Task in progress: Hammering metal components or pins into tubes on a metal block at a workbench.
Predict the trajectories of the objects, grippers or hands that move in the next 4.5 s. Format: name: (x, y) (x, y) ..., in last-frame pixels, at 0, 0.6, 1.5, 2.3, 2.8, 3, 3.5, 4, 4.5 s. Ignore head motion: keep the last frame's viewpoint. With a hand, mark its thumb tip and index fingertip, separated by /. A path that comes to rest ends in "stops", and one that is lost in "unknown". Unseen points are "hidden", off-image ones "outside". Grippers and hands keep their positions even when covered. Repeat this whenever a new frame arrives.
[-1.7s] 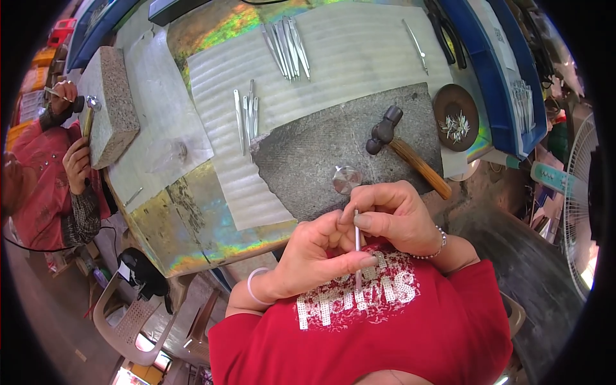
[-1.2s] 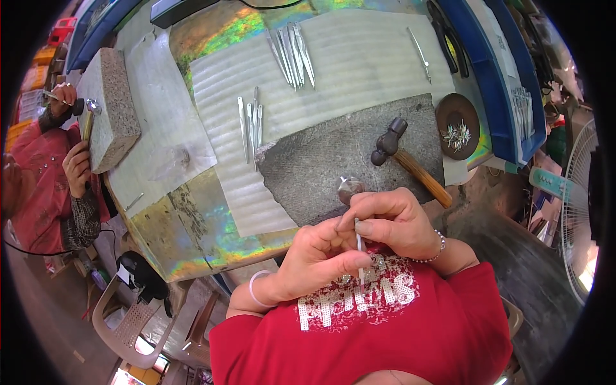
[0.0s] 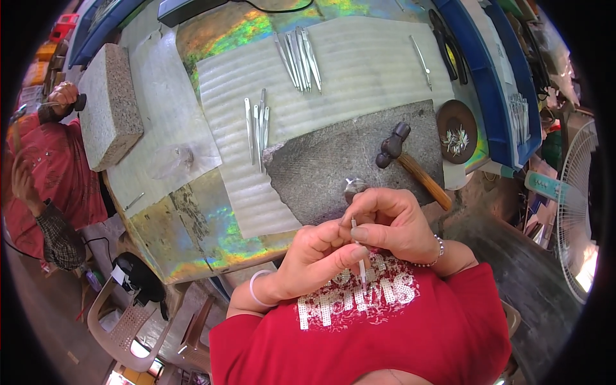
slim silver tapered metal tube: (360, 254) (356, 259) (359, 262) (359, 260) (371, 265) (376, 266) (381, 259) stops
left hand: (358, 249)/(359, 250) (354, 255)/(355, 255) (362, 256)/(365, 213) (353, 252)/(364, 211) (362, 256)/(380, 238) (366, 256)/(384, 242) (372, 248)/(388, 239) (378, 252)/(381, 242) (380, 249)/(382, 233)
right hand: (358, 235)/(351, 224) (349, 241)/(336, 226) (362, 236)/(353, 202) (361, 236)/(350, 208) (370, 248)/(364, 234) (378, 247)/(372, 236) (382, 239)/(376, 230) (385, 239)/(379, 233) (383, 226)/(374, 226)

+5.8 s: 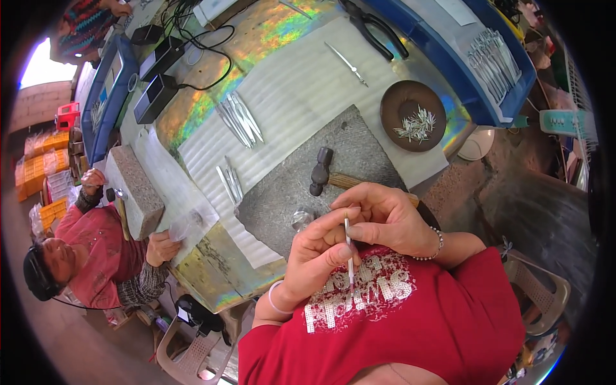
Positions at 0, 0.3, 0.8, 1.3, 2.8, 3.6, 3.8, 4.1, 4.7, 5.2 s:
slim silver tapered metal tube: (349, 255) (347, 257) (342, 258) (365, 257) (289, 252) (310, 252) (320, 241) (327, 241) (325, 264) (333, 258)
silver metal tube with pin fitting: (346, 64) (346, 64) (346, 64) (346, 64) (346, 64) (348, 253) (338, 241) (330, 242) (330, 262) (346, 246)
left hand: (347, 248)/(351, 208) (344, 251)/(353, 214) (336, 248)/(352, 226) (364, 251)/(374, 239) (274, 263)/(284, 242) (309, 252)/(312, 237) (318, 254)/(319, 244) (321, 253)/(321, 246) (329, 250)/(327, 246) (331, 243)/(334, 237)
right hand: (354, 232)/(337, 206) (351, 235)/(335, 213) (344, 240)/(328, 223) (371, 240)/(357, 206) (351, 72)/(355, 53) (339, 245)/(336, 239) (325, 250)/(324, 244) (319, 256)/(320, 246) (321, 239)/(331, 239) (326, 205)/(339, 214)

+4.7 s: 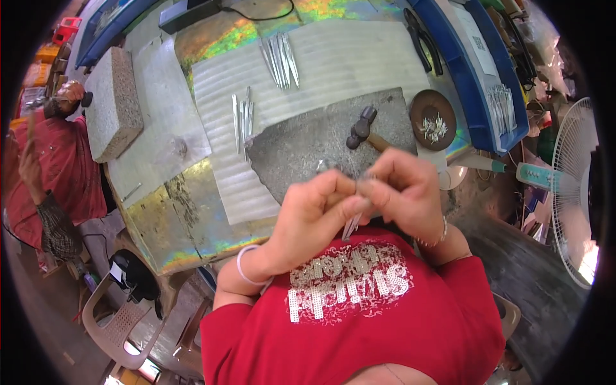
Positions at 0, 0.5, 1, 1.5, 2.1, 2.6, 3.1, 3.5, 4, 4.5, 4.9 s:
slim silver tapered metal tube: (350, 218) (362, 211) (369, 222) (376, 228) (370, 239) (364, 233) (361, 221) (357, 222) (352, 224) (351, 222) (356, 221)
silver metal tube with pin fitting: (357, 216) (369, 206) (378, 211) (384, 217) (380, 226) (371, 222) (368, 213) (364, 214) (357, 218) (356, 216) (361, 215)
left hand: (362, 202)/(357, 198) (371, 192)/(366, 190) (387, 211)/(373, 209) (396, 217)/(380, 213) (386, 232)/(372, 225) (379, 225)/(363, 222) (373, 209)/(360, 209) (367, 207)/(359, 208) (355, 210)/(355, 210) (354, 209)/(352, 209) (366, 207)/(357, 208)
right hand: (366, 183)/(372, 188) (372, 154)/(381, 166) (392, 170)/(394, 179) (398, 174)/(399, 184) (392, 190)/(397, 197) (382, 183)/(383, 194) (373, 173)/(374, 181) (367, 172)/(370, 181) (353, 176)/(359, 185) (352, 176)/(358, 183) (361, 172)/(364, 181)

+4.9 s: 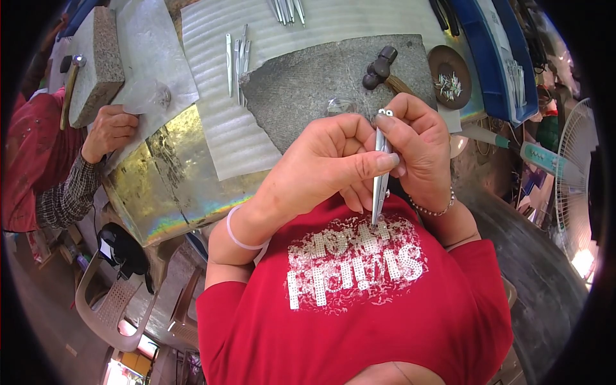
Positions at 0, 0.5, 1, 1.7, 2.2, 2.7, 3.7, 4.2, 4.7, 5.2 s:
slim silver tapered metal tube: (378, 172) (380, 163) (348, 138) (337, 126) (352, 160) (345, 165) (360, 161) (342, 184) (310, 191) (314, 202)
silver metal tube with pin fitting: (386, 164) (386, 160) (424, 15) (402, 7) stops
left hand: (392, 155)/(378, 157) (392, 144)/(379, 148) (338, 117)/(345, 118) (314, 124)/(320, 121) (344, 174)/(347, 154) (344, 166)/(346, 139) (361, 170)/(369, 140) (349, 174)/(356, 165) (304, 178)/(332, 184) (315, 190)/(333, 189)
right hand: (383, 115)/(385, 126) (390, 101)/(389, 114) outside (368, 137)/(364, 115) (363, 156)/(354, 145) (362, 140)/(350, 124) (380, 155)/(367, 131) (392, 161)/(381, 148) (368, 180)/(359, 174) (362, 180)/(353, 173)

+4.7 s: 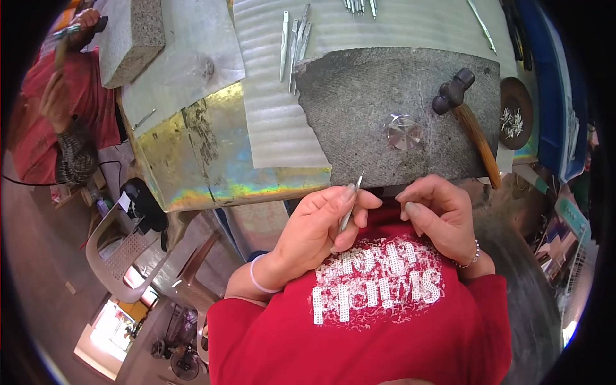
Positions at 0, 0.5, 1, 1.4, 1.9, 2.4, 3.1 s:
slim silver tapered metal tube: (349, 205) (350, 217) (353, 219) (350, 225) (359, 227) (365, 233) (385, 188)
left hand: (347, 190)/(373, 202) (355, 205)/(373, 207) (356, 205)/(373, 208) (354, 211)/(371, 214) (361, 226)/(377, 232) (368, 221)/(386, 234) (354, 189)/(376, 173)
right hand: (411, 209)/(403, 200) (404, 206)/(397, 196) (389, 216)/(375, 188) (382, 219)/(369, 192) (383, 217)/(369, 208) (386, 213)/(378, 211) (425, 182)/(424, 178)

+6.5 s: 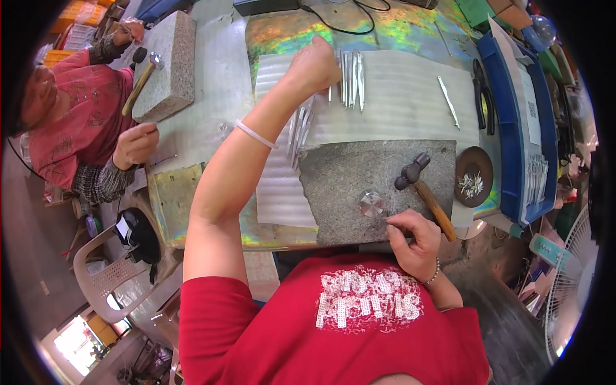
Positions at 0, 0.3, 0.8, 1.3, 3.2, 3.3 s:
slim silver tapered metal tube: (330, 81) (330, 82) (331, 75) (351, 101) (431, 234) (431, 235)
left hand: (325, 72)/(313, 54) (326, 72)/(315, 55) (330, 73)/(326, 56) (350, 91)/(349, 74) (429, 244)/(435, 232) (430, 243)/(434, 234)
right hand: (388, 228)/(391, 221) (389, 227)/(393, 220) (388, 229)/(392, 221) (388, 227)/(391, 221) (470, 100)/(484, 94) (467, 99)/(481, 94)

